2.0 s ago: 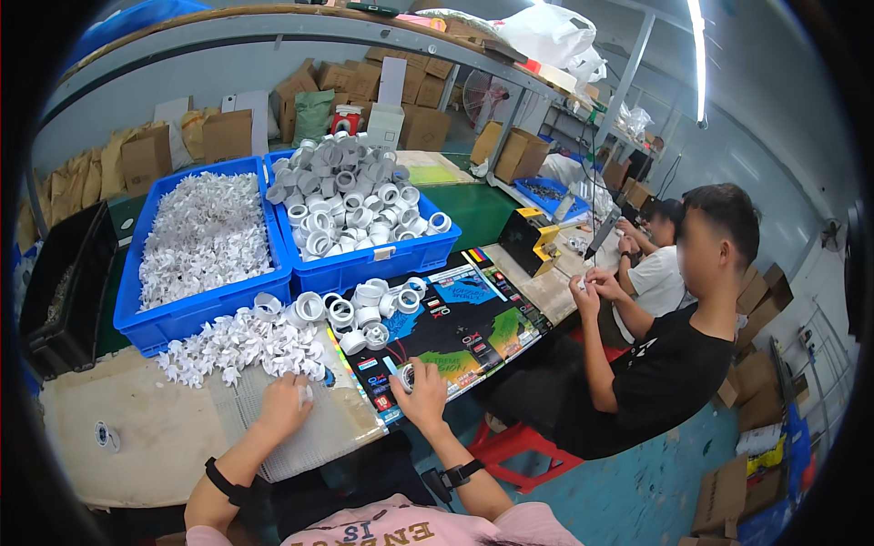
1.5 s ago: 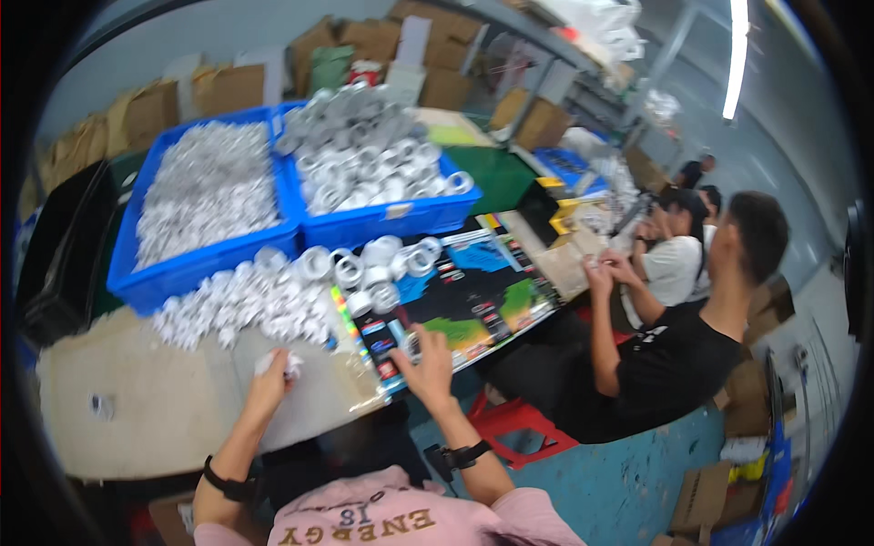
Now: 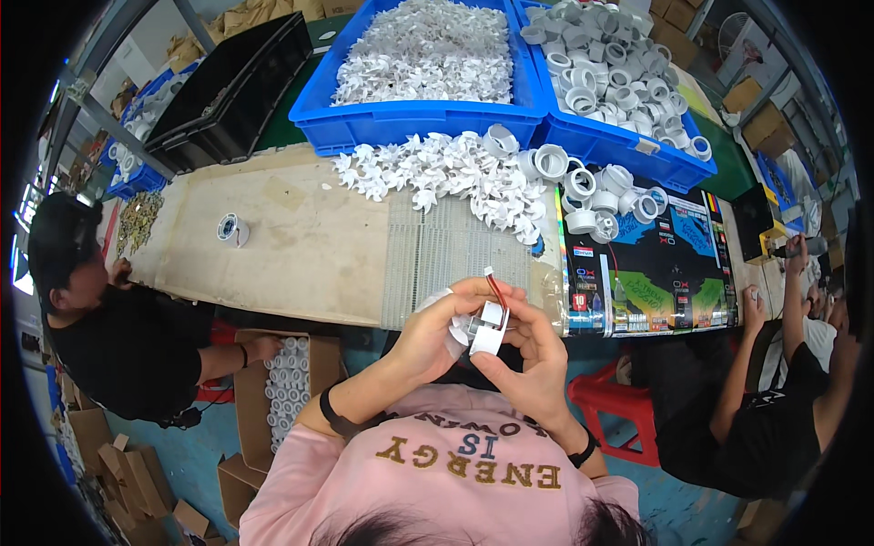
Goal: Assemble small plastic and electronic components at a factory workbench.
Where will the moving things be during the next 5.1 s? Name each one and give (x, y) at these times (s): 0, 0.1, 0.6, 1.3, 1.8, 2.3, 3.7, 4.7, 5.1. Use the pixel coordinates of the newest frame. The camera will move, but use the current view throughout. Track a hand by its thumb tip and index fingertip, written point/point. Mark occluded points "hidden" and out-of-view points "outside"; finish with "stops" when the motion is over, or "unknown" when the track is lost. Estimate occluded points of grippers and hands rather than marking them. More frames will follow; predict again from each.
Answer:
white motor housing with red wire: (489, 329) (484, 327) (497, 325) (471, 347) (461, 340) (448, 323) (457, 339) (454, 320) (442, 353)
small white plastic impeller: (460, 329) (462, 328) (474, 326) (458, 341) (447, 350) (451, 323) hidden hidden hidden
white plastic ring cover: hidden hidden hidden hidden hidden (567, 257) (481, 342) (469, 306) (457, 348)
left hand: (474, 296)/(506, 288) (482, 290)/(509, 282) (484, 285)/(498, 265) (466, 308)/(491, 295) (456, 330)/(471, 319) (429, 294)/(473, 304) (459, 322)/(471, 315) (439, 290)/(463, 289) (442, 308)/(465, 324)
right hand: (473, 357)/(503, 299) (472, 354)/(503, 299) (480, 354)/(515, 296) (463, 380)/(492, 320) (559, 273)/(570, 249) (559, 270)/(574, 247) (480, 355)/(490, 331) (457, 346)/(489, 304) (446, 375)/(473, 328)

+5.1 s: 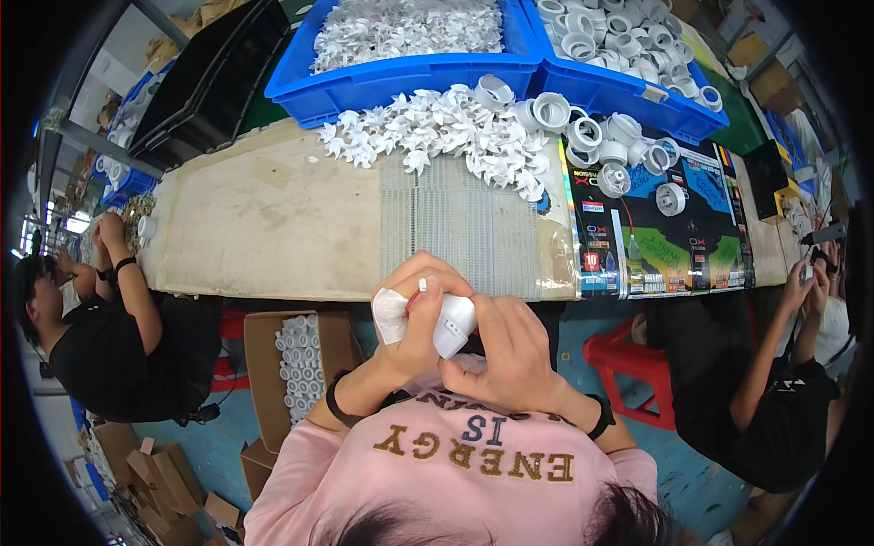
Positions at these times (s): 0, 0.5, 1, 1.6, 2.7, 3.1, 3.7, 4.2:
white motor housing with red wire: (447, 325) (438, 283) (331, 263) (218, 242) hidden hidden hidden hidden
white plastic ring cover: (462, 318) (424, 295) (327, 274) (225, 249) hidden hidden hidden hidden
white motor housing with red wire: (671, 199) (671, 199) (671, 199) (671, 172) (561, 262) (519, 264) (499, 280) (475, 299)
small white plastic impeller: hidden hidden hidden hidden (459, 183) (434, 211) (434, 269) (448, 295)
left hand: (438, 279)/(467, 294) (414, 243)/(443, 252) (238, 199)/(241, 211) (473, 198)/(470, 171) (465, 190)/(455, 182) (426, 202)/(438, 205) (448, 237)/(440, 256) (448, 260)/(456, 267)
right hand: (450, 351)/(475, 298) (441, 330)/(472, 270) (645, 215)/(665, 203) (659, 172)/(686, 179) (556, 256)/(548, 233) (505, 280)/(510, 243) (485, 306)/(498, 252) (461, 328)/(480, 265)

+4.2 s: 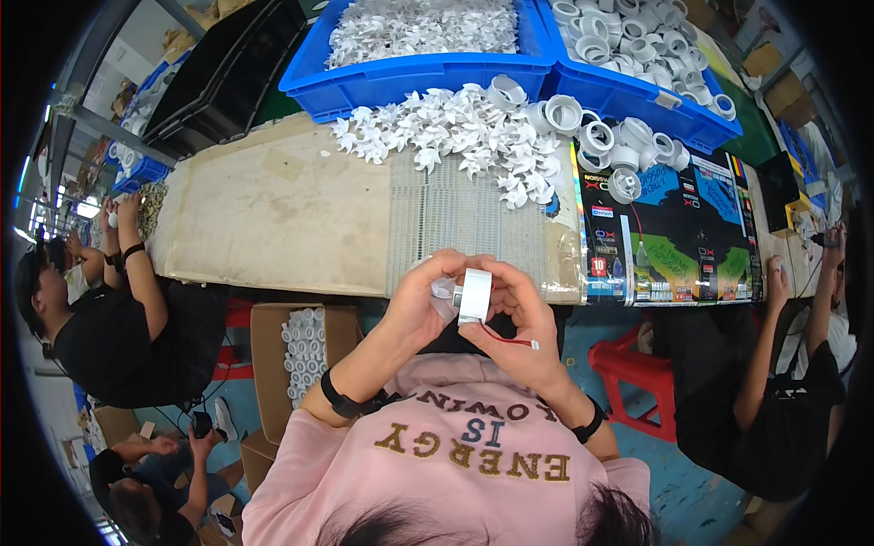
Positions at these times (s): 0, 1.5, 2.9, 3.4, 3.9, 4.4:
white motor housing with red wire: (475, 296) (460, 307) (453, 306) (447, 310) (449, 322) (452, 336)
white plastic ring cover: hidden hidden (494, 308) (479, 315) (484, 323) (481, 336)
left hand: (454, 258)/(461, 266) (448, 268)/(484, 253) (458, 279)/(472, 269) (445, 295)/(461, 286) (450, 309)/(467, 292) (449, 337)/(468, 305)
right hand: (463, 327)/(485, 264) (457, 334)/(471, 273) (478, 320)/(500, 288) (472, 332)/(492, 297) (472, 347)/(494, 300) (466, 370)/(489, 310)

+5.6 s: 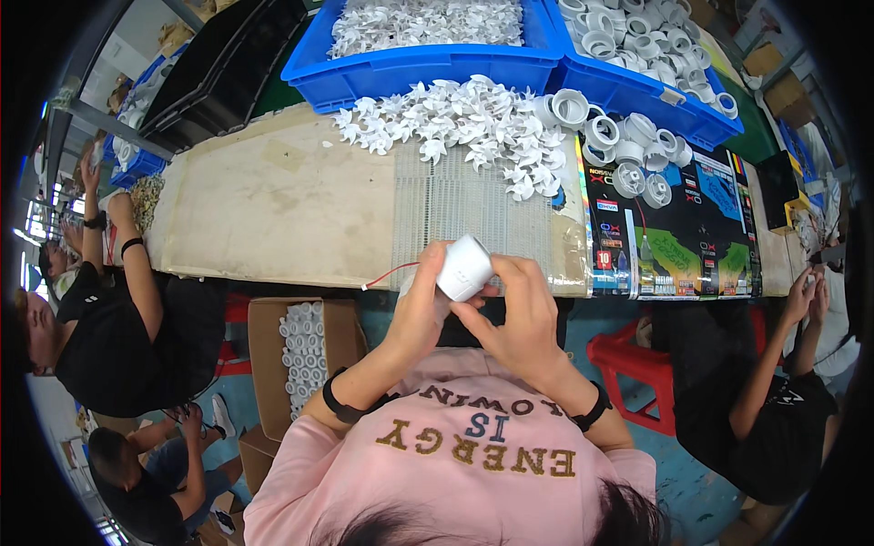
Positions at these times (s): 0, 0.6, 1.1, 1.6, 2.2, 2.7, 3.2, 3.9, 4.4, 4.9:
white motor housing with red wire: (457, 277) (440, 309) (360, 246) (228, 217) hidden hidden hidden hidden hidden hidden
white plastic ring cover: (470, 261) (456, 310) (368, 260) hidden hidden hidden hidden hidden hidden hidden
white motor housing with red wire: (628, 179) (628, 179) (628, 179) (628, 179) (591, 275) (527, 282) (491, 296) (495, 292) (486, 298) (489, 290)
small white plastic impeller: hidden hidden hidden hidden hidden (457, 277) (454, 292) (465, 295) (456, 294) hidden
left hand: (435, 244)/(468, 246) (424, 254)/(459, 284) (337, 200)/(361, 205) (267, 151)/(246, 144) (429, 162)/(422, 154) (463, 245)/(467, 265) (468, 252)/(471, 266) (471, 264)/(502, 247) (445, 252)/(498, 246) (478, 284)/(489, 251)
right hand: (460, 305)/(496, 258) (444, 340)/(474, 297) (509, 285)/(527, 243) (614, 183)/(643, 171) (570, 282)/(579, 257) (525, 293)/(530, 269) (484, 317)/(497, 271) (477, 320)/(500, 265) (471, 333)/(500, 270) (524, 270)/(532, 232)

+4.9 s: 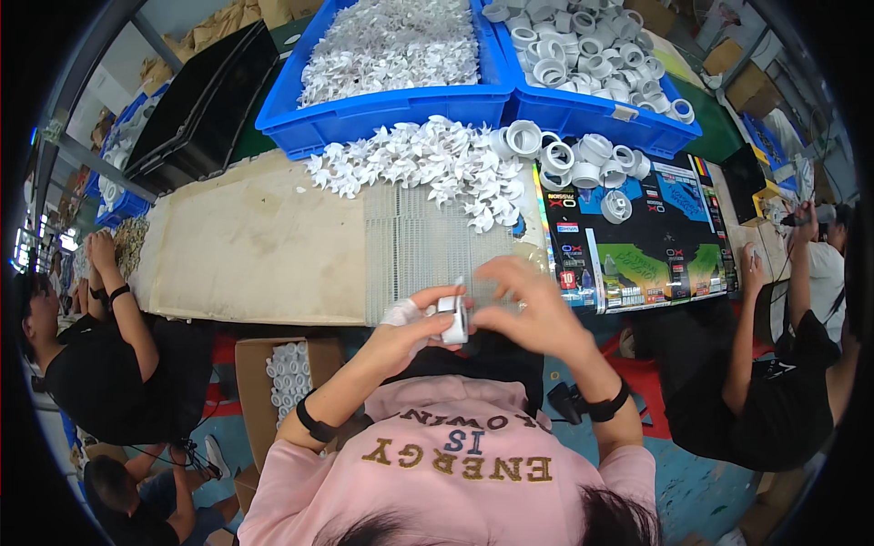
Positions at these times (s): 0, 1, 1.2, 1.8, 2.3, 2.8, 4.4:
white motor housing with red wire: (453, 318) (447, 307) (439, 318) (433, 337) (436, 351) (431, 308) (293, 264)
white plastic ring cover: hidden (477, 310) (463, 320) (455, 340) (459, 357) (451, 304) (301, 270)
left hand: (446, 314)/(457, 282) (454, 299)/(454, 285) (439, 299)/(446, 299) (428, 322)/(441, 314) (431, 339)/(444, 328) (413, 281)/(446, 289) (268, 227)/(277, 229)
right hand: (489, 297)/(494, 261) (491, 307)/(478, 286) (469, 337)/(468, 295) (452, 370)/(459, 316) (454, 388)/(468, 331) (439, 343)/(467, 285) (545, 279)/(554, 255)

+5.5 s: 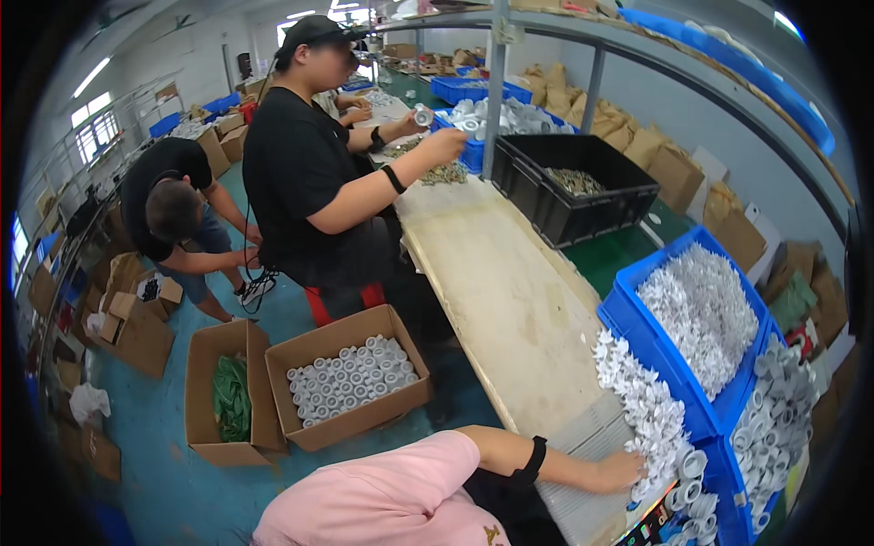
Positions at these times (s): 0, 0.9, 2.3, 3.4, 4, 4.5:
white motor housing with red wire: hidden hidden (600, 507) (591, 498) (598, 494) (579, 461)
small white plastic impeller: hidden hidden (575, 481) (560, 483) (579, 481) (564, 464)
left hand: (626, 489)/(641, 471) (579, 494)/(571, 485) (593, 492)/(583, 488) (589, 467)/(598, 479) (593, 482)/(611, 475) (573, 437)/(581, 453)
right hand: outside outside (567, 505)/(571, 516) (548, 504)/(591, 488) (568, 499)/(591, 483) (679, 473)/(693, 464)

